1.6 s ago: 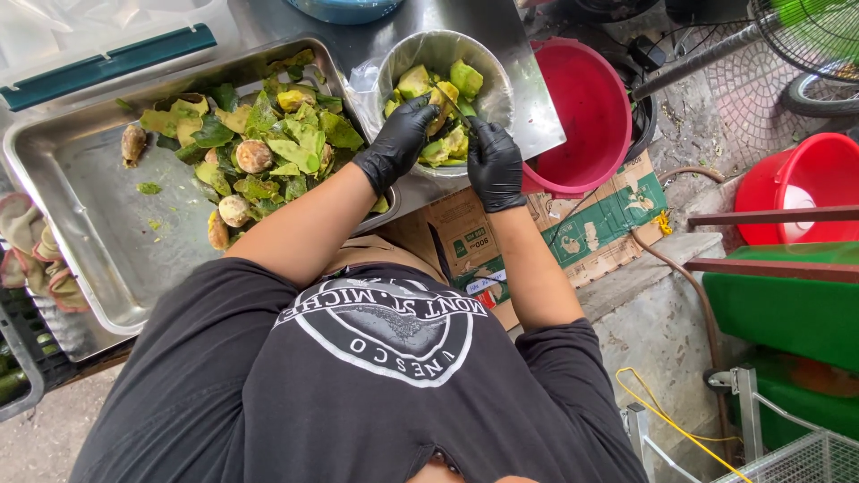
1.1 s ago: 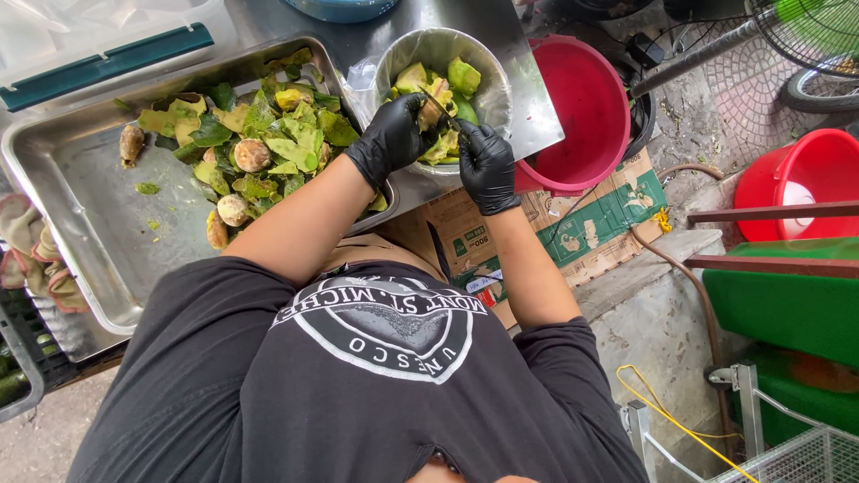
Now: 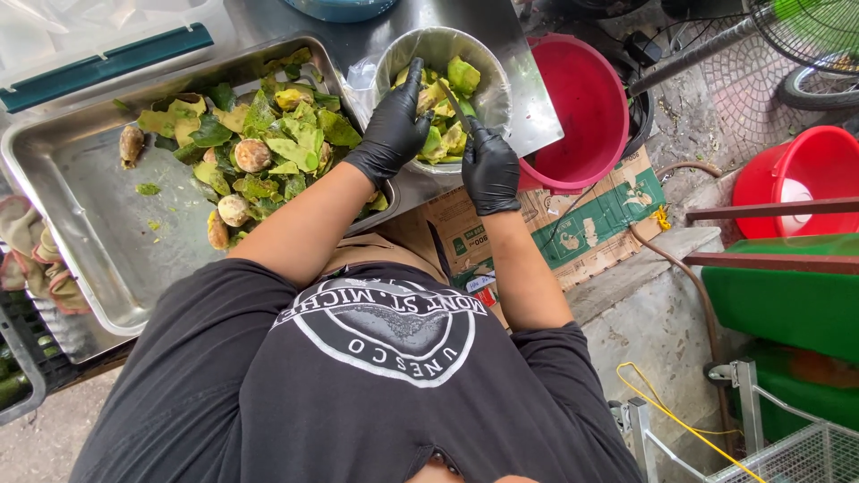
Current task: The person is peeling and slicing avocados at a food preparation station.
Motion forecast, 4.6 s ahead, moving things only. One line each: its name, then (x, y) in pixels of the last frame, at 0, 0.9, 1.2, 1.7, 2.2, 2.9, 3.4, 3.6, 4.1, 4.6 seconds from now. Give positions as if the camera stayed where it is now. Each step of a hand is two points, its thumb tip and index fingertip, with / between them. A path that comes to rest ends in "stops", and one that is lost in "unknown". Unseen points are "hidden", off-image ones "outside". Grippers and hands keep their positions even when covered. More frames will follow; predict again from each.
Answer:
yellow-handled knife: (462, 115) (482, 121) (504, 156) (527, 159) (407, 116) (254, 161) (298, 114) (287, 138) (300, 145) (269, 200)
avocado pit with bits of flesh: (427, 98) (411, 81) (320, 81) (279, 86) (238, 91) stops
left hand: (426, 116)/(416, 53) (416, 95)/(393, 38) (324, 94)/(299, 30) (271, 99)/(262, 57) (133, 104)/(248, 58) (98, 157)/(225, 85) (197, 205)/(254, 111) (233, 204)/(252, 108) (81, 172)/(197, 77) (61, 179)/(151, 68)
right hand: (473, 143)/(470, 116) (486, 142)/(491, 113) (510, 168)/(520, 129) (531, 170)/(541, 139) (420, 141)/(414, 105) (285, 184)/(251, 153) (326, 134)/(295, 91) (318, 162)/(285, 124) (324, 188)/(299, 146) (299, 216)/(270, 185)

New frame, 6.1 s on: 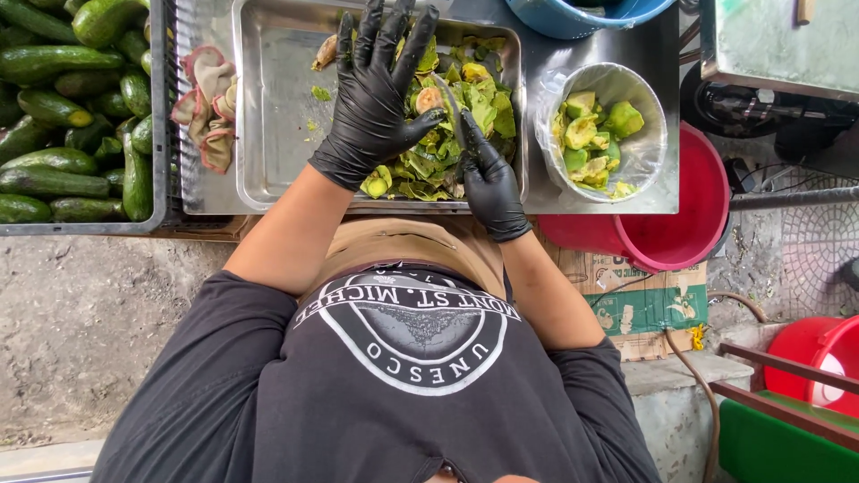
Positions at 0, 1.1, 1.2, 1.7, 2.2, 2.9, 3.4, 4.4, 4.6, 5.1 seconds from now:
yellow-handled knife: (459, 127) (631, 172) (637, 179) (658, 255) (559, 189) (443, 133) (433, 127) (422, 163) (428, 163) (445, 136)
long green avocado with a yellow tip: (55, 109) (55, 109) (55, 109) (55, 109) (55, 109) (55, 109) (55, 109) (55, 109) (95, 135) (61, 87)
left hand: (438, 111)/(428, 14) (440, 107)/(402, 13) (446, 110)/(413, 18) (462, 114)/(440, 30) (433, 122)/(431, 111) (178, 67)/(141, 35) (86, 61)/(72, 62) (55, 112)/(75, 112) (66, 112)/(79, 119) (43, 52)/(66, 43)
right hand: (464, 162)/(468, 117) (618, 194)/(639, 161) (634, 221)/(642, 183) (646, 266)/(660, 244) (546, 193)/(552, 185) (427, 149)/(434, 109) (420, 146)/(421, 115) (422, 183)/(422, 148) (425, 184)/(427, 148) (449, 163)/(443, 133)

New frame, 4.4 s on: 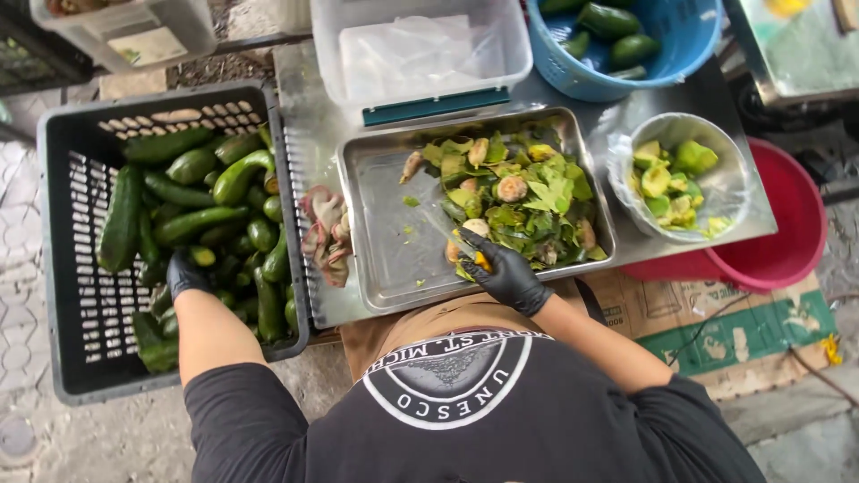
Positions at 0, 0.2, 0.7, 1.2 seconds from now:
yellow-handled knife: (463, 246) (468, 245) (482, 220) (484, 199)
long green avocado with a yellow tip: (199, 255) (205, 253) (191, 230) (382, 193)
left hand: (179, 230)/(193, 227) (186, 229)/(195, 232) (175, 192)/(190, 182) (311, 153)/(319, 136)
right hand: (464, 264)/(462, 232) (467, 265)/(467, 232) (488, 244)/(481, 217) (495, 203)/(480, 195)

